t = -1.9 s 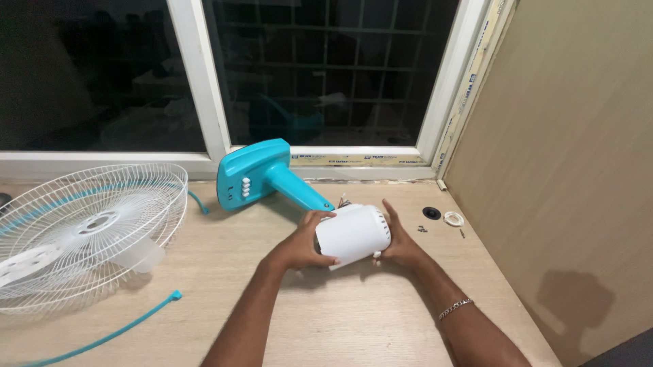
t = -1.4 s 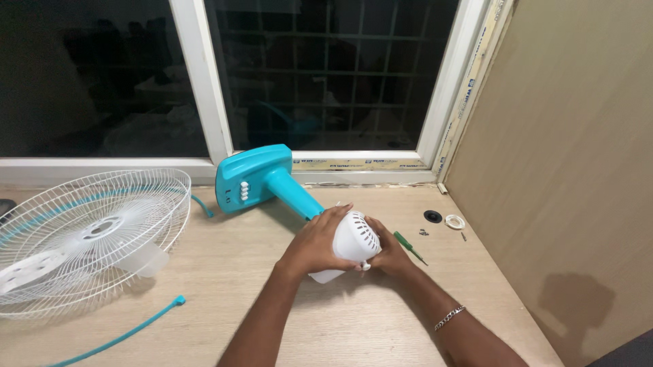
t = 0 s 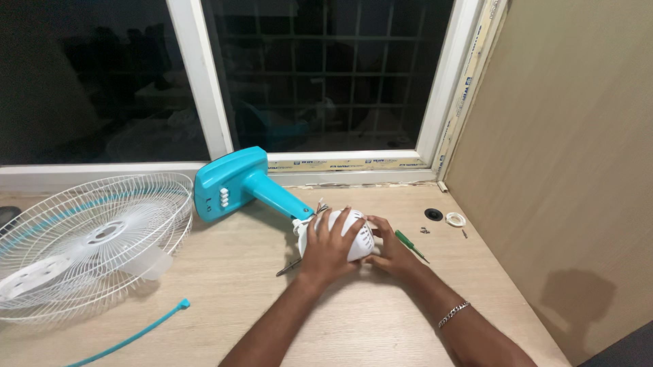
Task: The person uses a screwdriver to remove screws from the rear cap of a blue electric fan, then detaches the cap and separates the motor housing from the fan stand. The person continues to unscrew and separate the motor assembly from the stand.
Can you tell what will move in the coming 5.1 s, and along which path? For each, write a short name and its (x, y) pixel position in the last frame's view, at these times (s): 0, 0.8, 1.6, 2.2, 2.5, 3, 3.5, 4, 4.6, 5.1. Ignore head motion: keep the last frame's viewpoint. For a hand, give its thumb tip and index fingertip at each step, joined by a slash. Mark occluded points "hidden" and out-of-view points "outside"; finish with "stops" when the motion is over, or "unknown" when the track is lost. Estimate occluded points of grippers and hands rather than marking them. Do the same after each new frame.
blue fan stand with motor: (260, 188) (264, 185) (261, 188) (254, 194) (256, 208) (279, 216) (283, 215) (274, 215) stops
white motor cover: (350, 236) (348, 244) (354, 246) (396, 217) (419, 193) (406, 194) (376, 201) (329, 189) (58, 223) (68, 236)
green screwdriver: (409, 244) (409, 244) (409, 244) (409, 244) (409, 244) (409, 244) (409, 244) (409, 244) (406, 243) (399, 232)
left hand: (365, 263)/(364, 218) (299, 196)/(271, 186) (285, 198)/(292, 203) (279, 196)/(282, 200) (283, 202)/(279, 217) (307, 208)/(306, 215) (340, 222)/(322, 209) (329, 218)/(320, 208) (65, 248)/(65, 234) (119, 217)/(105, 213)
right hand: (361, 263)/(370, 217) (364, 269)/(367, 221) (374, 272)/(368, 221) (411, 226)/(423, 193) (431, 202)/(460, 179) (423, 205)/(442, 184) (394, 221)/(415, 191) (402, 212)/(406, 199) (404, 247)/(413, 239) (406, 237)/(403, 236)

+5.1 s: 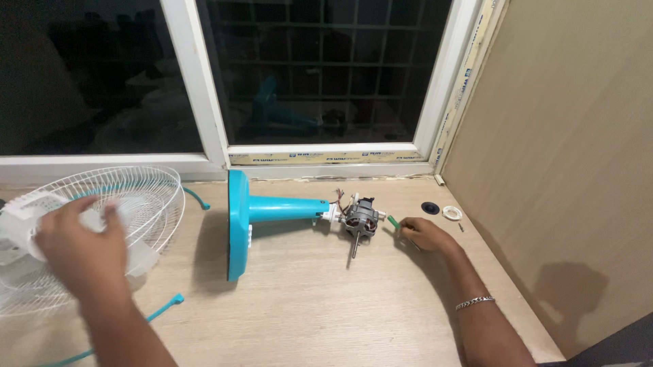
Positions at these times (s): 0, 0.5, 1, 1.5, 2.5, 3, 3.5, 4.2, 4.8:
blue fan stand with motor: (278, 209) (288, 199) (289, 190) (288, 188) (293, 173) (305, 161) (305, 173) (291, 187) (299, 185)
green screwdriver: (397, 225) (397, 203) (394, 198) (386, 204) (401, 190) (402, 187) (403, 189) (399, 197) (401, 201)
left hand: (111, 211)/(96, 207) (361, 220)/(353, 217) (334, 211)/(332, 230) (321, 209)/(330, 217) (336, 217)/(332, 233) (344, 220)/(329, 238) (338, 216)/(335, 233) (301, 201)/(303, 206) (302, 204)/(301, 200)
right hand: (403, 230)/(399, 229) (388, 212)/(384, 217) (369, 225)/(384, 207) (366, 234)/(380, 211) (371, 227)/(385, 202) (368, 229)/(382, 203) (367, 231)/(379, 203) (364, 232)/(375, 199) (365, 235)/(380, 204)

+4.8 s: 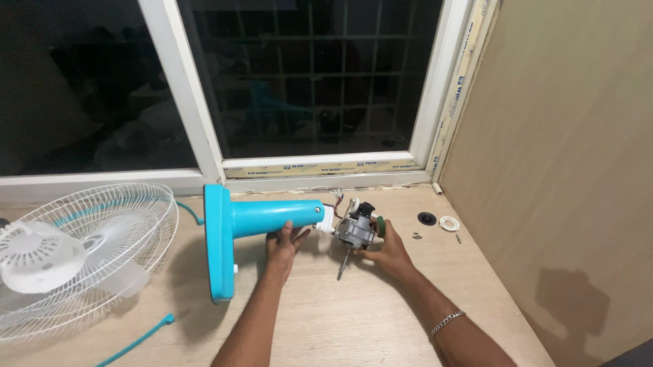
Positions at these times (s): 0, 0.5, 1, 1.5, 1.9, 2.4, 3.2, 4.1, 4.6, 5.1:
blue fan stand with motor: (265, 216) (257, 228) (266, 225) (276, 227) (272, 227) (269, 223) (267, 224) (275, 240) (269, 240) (265, 243)
green screwdriver: (382, 227) (370, 229) (385, 226) (367, 239) (390, 229) (394, 236) (405, 228) (382, 208) (320, 240) (324, 233)
white tilt-lock knob: hidden hidden hidden hidden (310, 247) (311, 244) (311, 240) (325, 226) (317, 234) (320, 238)
left hand: (289, 223)/(290, 218) (278, 226)/(278, 209) (287, 226)/(293, 219) (308, 241)/(291, 214) (305, 240)/(291, 221) (300, 230)/(291, 221) (291, 233)/(288, 222) (307, 237)/(305, 228) (301, 247)/(288, 220) (302, 251)/(286, 222)
right hand: (355, 255)/(370, 222) (348, 260)/(360, 230) (368, 256)/(373, 228) (353, 267)/(359, 226) (376, 246)/(381, 230) (374, 250)/(381, 231) (379, 228)/(391, 226) (370, 208)/(372, 209) (322, 246)/(316, 232) (309, 243)/(326, 227)

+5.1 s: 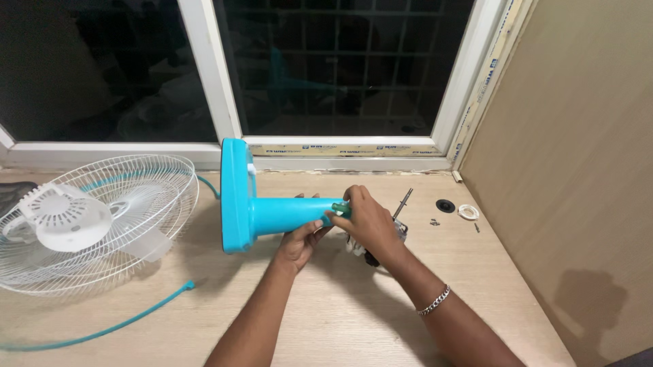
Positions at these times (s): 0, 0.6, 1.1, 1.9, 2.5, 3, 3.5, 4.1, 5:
green screwdriver: (342, 208) (343, 205) (343, 205) (334, 210) (339, 207) (340, 206) (347, 204) (448, 177) (415, 193)
white tilt-lock knob: (338, 212) (334, 209) (331, 206) (332, 203) (333, 203) (345, 198) hidden hidden (454, 201)
right hand: (327, 217)/(345, 202) (326, 209)/(340, 205) (334, 206)/(340, 191) (332, 217)/(330, 202) (324, 212)/(342, 204) (327, 209)/(343, 200) (334, 208)/(327, 194) (449, 182)/(449, 173) (402, 198)/(401, 183)

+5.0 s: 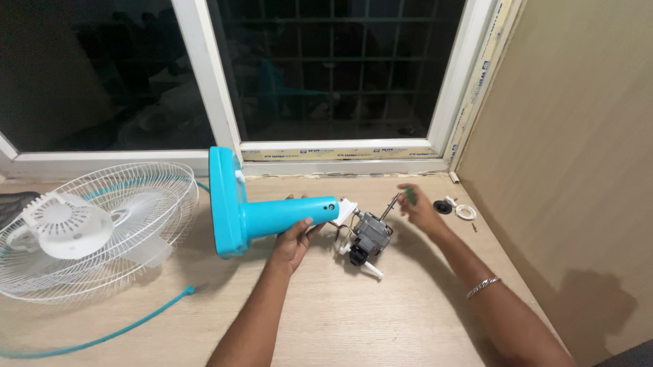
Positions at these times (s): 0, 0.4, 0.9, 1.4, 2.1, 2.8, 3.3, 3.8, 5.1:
green screwdriver: (411, 197) (398, 211) (389, 191) (405, 191) (354, 224) (350, 223) (340, 231) (347, 224) (341, 234)
left hand: (309, 221)/(293, 197) (302, 217)/(304, 201) (308, 223)/(309, 206) (308, 223)/(314, 206) (299, 221)/(292, 203) stops
right hand: (399, 202)/(397, 187) (382, 212)/(378, 205) (378, 196)/(379, 185) (399, 175)/(392, 185) (352, 232)/(350, 221) (342, 230)/(355, 214) (338, 238)/(337, 227) (343, 239)/(338, 224) (337, 253)/(338, 243)

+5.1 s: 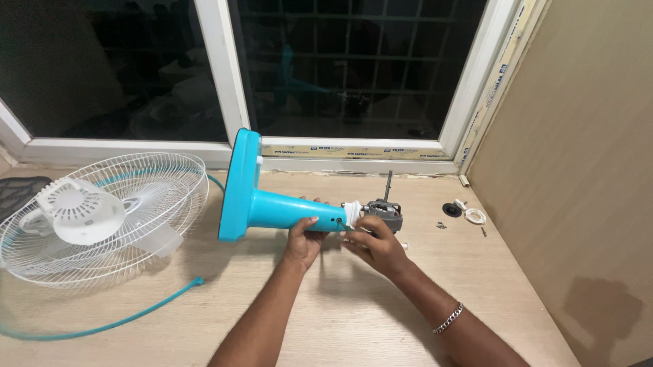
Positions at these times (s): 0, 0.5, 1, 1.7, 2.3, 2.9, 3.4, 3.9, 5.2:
green screwdriver: (352, 228) (354, 229) (353, 225) (350, 225) (353, 218) (350, 222) (352, 219) (357, 218) (383, 211)
left hand: (315, 219)/(304, 198) (314, 218)/(304, 197) (314, 217)/(303, 197) (314, 217)/(303, 196) (312, 214)/(305, 194) (325, 221)/(301, 190) (321, 217)/(316, 199) (322, 220)/(317, 199) (325, 219)/(321, 199)
right hand: (347, 246)/(348, 236) (348, 239)/(347, 231) (352, 233)/(351, 219) (350, 235)/(346, 225) (359, 229)/(353, 218) (351, 235)/(348, 222) (355, 227)/(350, 213) (358, 225)/(358, 206) (378, 214)/(373, 206)

